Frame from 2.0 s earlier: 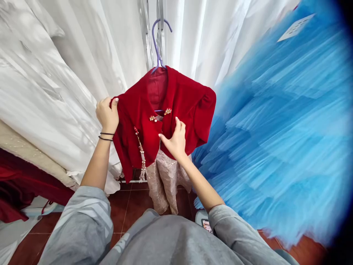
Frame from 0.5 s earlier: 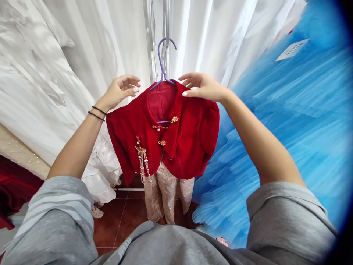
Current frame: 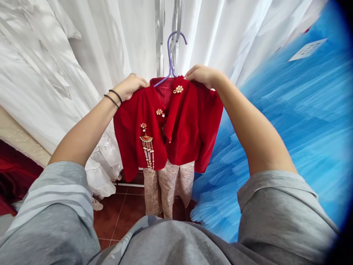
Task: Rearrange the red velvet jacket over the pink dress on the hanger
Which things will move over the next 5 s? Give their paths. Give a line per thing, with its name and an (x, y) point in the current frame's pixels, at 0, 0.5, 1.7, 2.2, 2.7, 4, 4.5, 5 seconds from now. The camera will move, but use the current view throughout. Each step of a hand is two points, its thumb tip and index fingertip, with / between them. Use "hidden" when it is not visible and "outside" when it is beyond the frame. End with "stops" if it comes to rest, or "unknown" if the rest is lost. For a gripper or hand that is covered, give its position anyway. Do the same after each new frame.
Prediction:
red velvet jacket: (168, 124) hidden hidden hidden (169, 132) (166, 125) stops
right hand: (184, 80)/(187, 85) (207, 73)/(203, 75) unknown

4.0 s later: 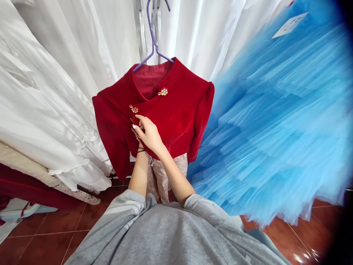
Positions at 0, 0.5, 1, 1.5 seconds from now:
left hand: (147, 119)/(153, 121) (143, 123)/(144, 124) (135, 112)/(135, 124) (133, 112)/(130, 116)
right hand: (134, 125)/(133, 118) (186, 144)/(187, 143) (179, 152)/(181, 154) (177, 149)/(178, 154)

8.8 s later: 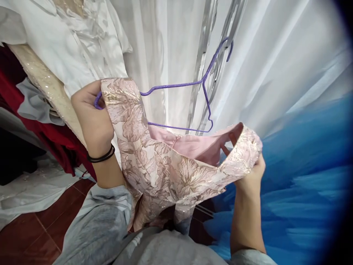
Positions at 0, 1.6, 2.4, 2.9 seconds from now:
pink brocade dress: (174, 173) (216, 173) (184, 172) (188, 171)
purple hanger: (185, 96) (201, 102) (207, 102) (209, 100)
left hand: (127, 91)/(125, 94) (152, 114)/(147, 113) (157, 106)/(156, 107) (162, 103)/(160, 106)
right hand: (231, 147)/(245, 132) (297, 118)/(314, 96) (259, 124)/(255, 127) (258, 121)/(254, 119)

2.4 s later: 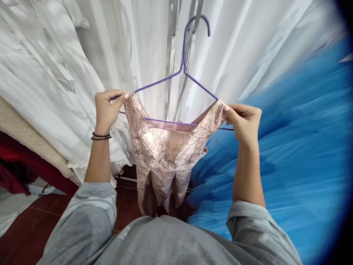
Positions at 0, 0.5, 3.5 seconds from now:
pink brocade dress: (165, 158) (172, 156) (156, 177)
left hand: (130, 94)/(129, 95) (135, 90)/(133, 94) (102, 116)/(94, 116)

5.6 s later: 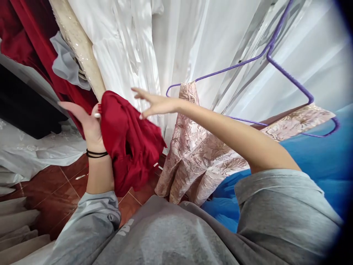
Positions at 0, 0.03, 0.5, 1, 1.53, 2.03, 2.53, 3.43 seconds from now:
red velvet jacket: (130, 140) (129, 141) (123, 156) (116, 135) (112, 139) (121, 133) (158, 96) (190, 119)
left hand: (96, 97)/(108, 95) (96, 97)/(108, 95) (116, 132)/(106, 110) (67, 122)/(62, 113) (78, 121)/(65, 114) (81, 108)/(82, 109) (139, 74)/(151, 76) (180, 93)/(181, 87)
right hand: (146, 113)/(132, 98) (141, 122)/(127, 103) (134, 146)/(116, 139) (109, 116)/(108, 106) (116, 96)/(93, 83) (124, 82)/(121, 80) (181, 60)/(182, 54) (220, 81)/(218, 82)

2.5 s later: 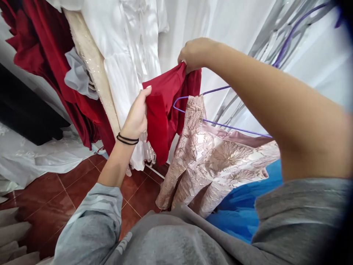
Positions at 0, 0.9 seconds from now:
red velvet jacket: (164, 107) (195, 129)
left hand: (148, 87)/(160, 89) (186, 104)/(186, 98)
right hand: (186, 75)/(187, 69) (224, 94)/(222, 95)

